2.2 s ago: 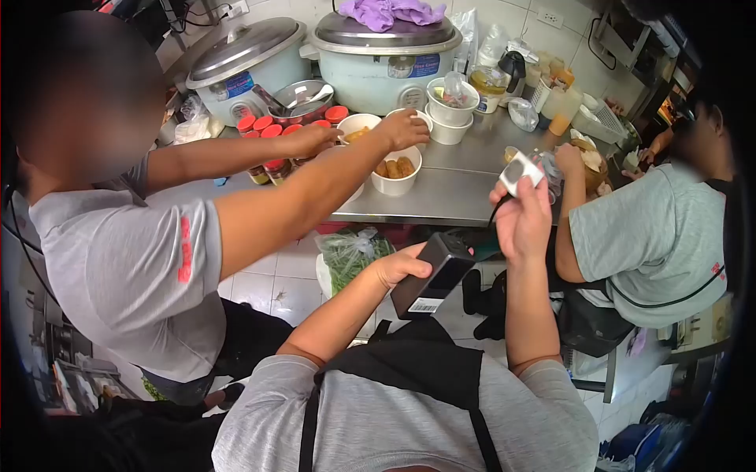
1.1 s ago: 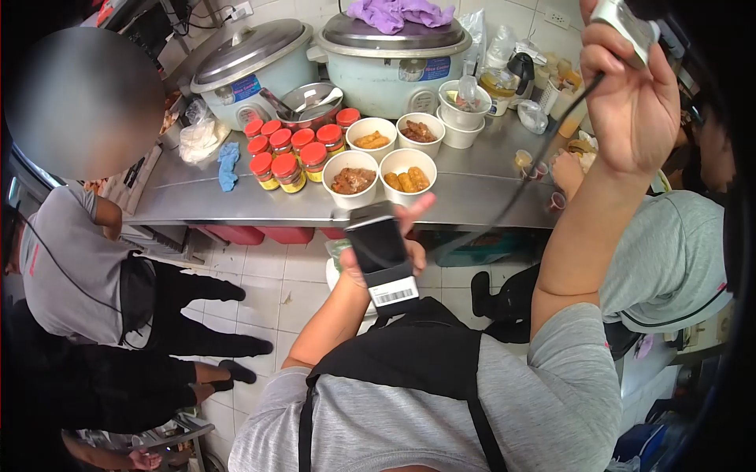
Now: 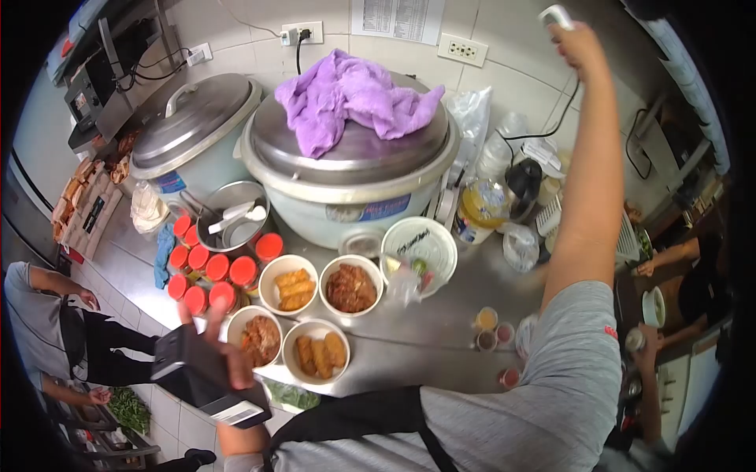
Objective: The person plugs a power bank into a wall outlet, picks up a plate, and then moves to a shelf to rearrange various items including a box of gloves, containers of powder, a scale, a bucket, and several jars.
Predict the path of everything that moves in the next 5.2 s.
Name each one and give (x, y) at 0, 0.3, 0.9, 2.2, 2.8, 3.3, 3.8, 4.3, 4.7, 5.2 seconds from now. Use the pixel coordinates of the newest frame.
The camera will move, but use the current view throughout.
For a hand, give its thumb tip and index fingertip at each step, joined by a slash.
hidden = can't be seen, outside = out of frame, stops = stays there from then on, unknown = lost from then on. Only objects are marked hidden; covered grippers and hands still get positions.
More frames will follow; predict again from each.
black power bank: (207, 378) (177, 359) (174, 362) (166, 344) (316, 219) (390, 201) (401, 186) (405, 206) (469, 178) (485, 157)
white charger with black cable: (555, 19) (485, 56) (464, 52) (474, 58) (474, 58) (474, 58) (474, 58) (474, 58) (474, 58) hidden
left hand: (190, 348)/(175, 297) (151, 364)/(140, 288) (158, 362)/(128, 303) (149, 347)/(133, 286) (343, 237)/(300, 169) (404, 243)/(378, 161) (415, 224)/(388, 146) (442, 223)/(419, 160) (479, 204)/(457, 113) (359, 226)/(344, 176)
right hand: (547, 25)/(554, 34) (483, 56)/(492, 64) (462, 51)/(472, 54) (497, 162)/(498, 164) (517, 114)/(514, 121) (440, 160)/(443, 151) (433, 148)/(436, 143) (440, 166)/(439, 150) (482, 188)/(481, 144) (485, 156)/(499, 142)

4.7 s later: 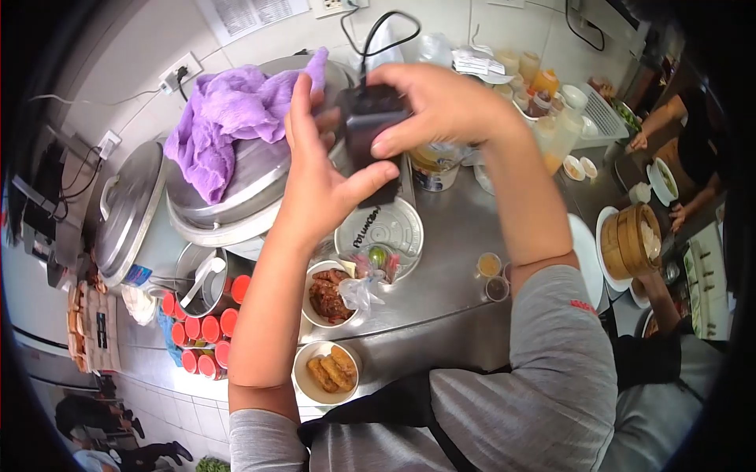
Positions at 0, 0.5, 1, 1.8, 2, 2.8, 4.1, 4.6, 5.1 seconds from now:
black power bank: (376, 139) (414, 95) (415, 118) (425, 118) (425, 118) (425, 118) (416, 130) (417, 125) (412, 123)
yellow tub with foil cover: (437, 163) (437, 163) (437, 163) (433, 151) (434, 152) (428, 176) stops
left hand: (391, 170)/(307, 79) (250, 278)/(223, 223) (191, 375)/(177, 351) (214, 442)/(200, 426) (217, 453)/(204, 438) (213, 430)/(200, 414) (224, 418)/(213, 407) stops
right hand: (383, 150)/(366, 94) (411, 95)/(422, 73) (407, 113)/(425, 104) (425, 176)/(428, 153) (427, 171)/(426, 150) (425, 173)/(442, 149) (400, 113)/(413, 119) (425, 111)/(429, 113) (405, 129)/(420, 129)

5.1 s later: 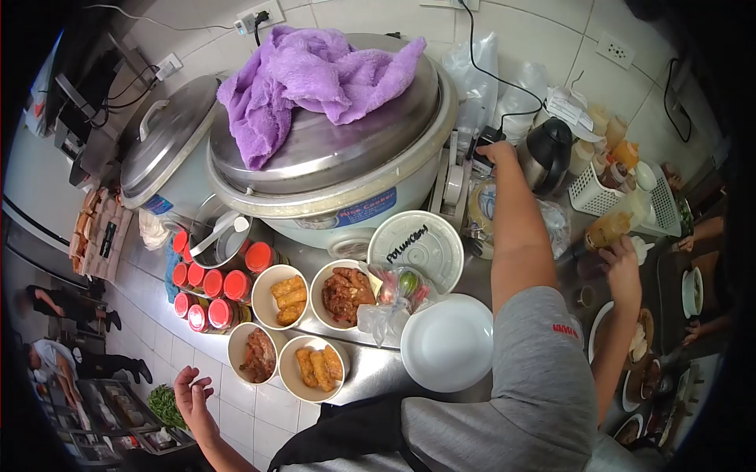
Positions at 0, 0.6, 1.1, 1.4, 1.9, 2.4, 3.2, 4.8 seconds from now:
right hand: (476, 150)/(491, 155) (495, 133)/(501, 151) (480, 133)/(497, 142) (478, 132)/(497, 137) (477, 135)/(495, 139) (515, 153)/(532, 143) (480, 134)/(494, 137) unknown

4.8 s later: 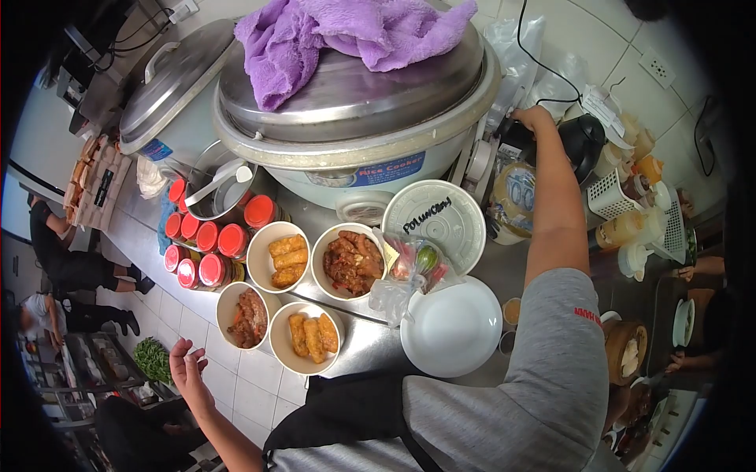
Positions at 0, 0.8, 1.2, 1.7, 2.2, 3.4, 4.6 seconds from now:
white plate: (451, 327) (451, 327) (451, 327) (451, 327) (451, 327) (451, 327) (261, 339)

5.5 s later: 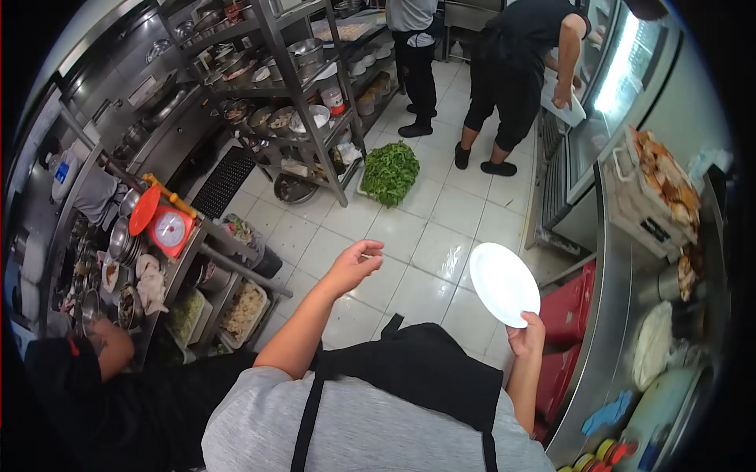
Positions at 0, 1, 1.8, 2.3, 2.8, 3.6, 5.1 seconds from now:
white plate: (504, 284) (411, 71) (389, 57) (381, 52) hidden hidden hidden
left hand: (379, 260)/(381, 247) (294, 70)/(275, 70) unknown
right hand: (524, 313)/(521, 298) (416, 56)/(414, 55) unknown

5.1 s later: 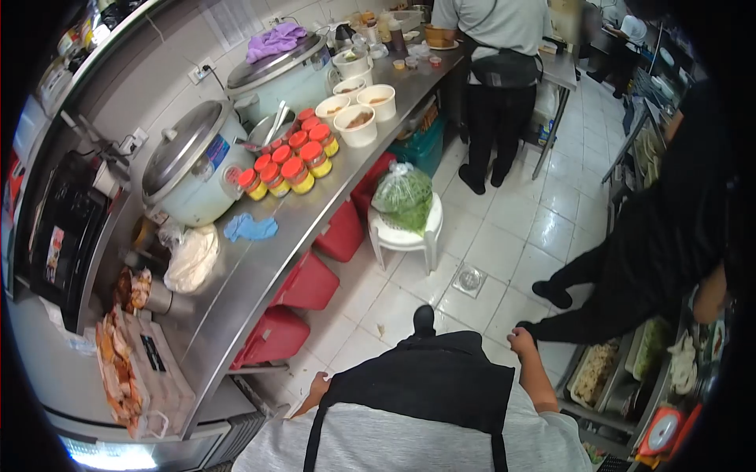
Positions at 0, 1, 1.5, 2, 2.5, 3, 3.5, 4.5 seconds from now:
left hand: (333, 377)/(326, 373) (327, 180)/(323, 178) (324, 173)/(323, 175) stops
right hand: (507, 341)/(513, 336) (495, 198)/(489, 194) (458, 190)/(457, 188) (470, 181)/(470, 182) (436, 182)/(437, 179) (454, 189)/(456, 186) (432, 173)/(432, 169) (459, 183)/(461, 180)

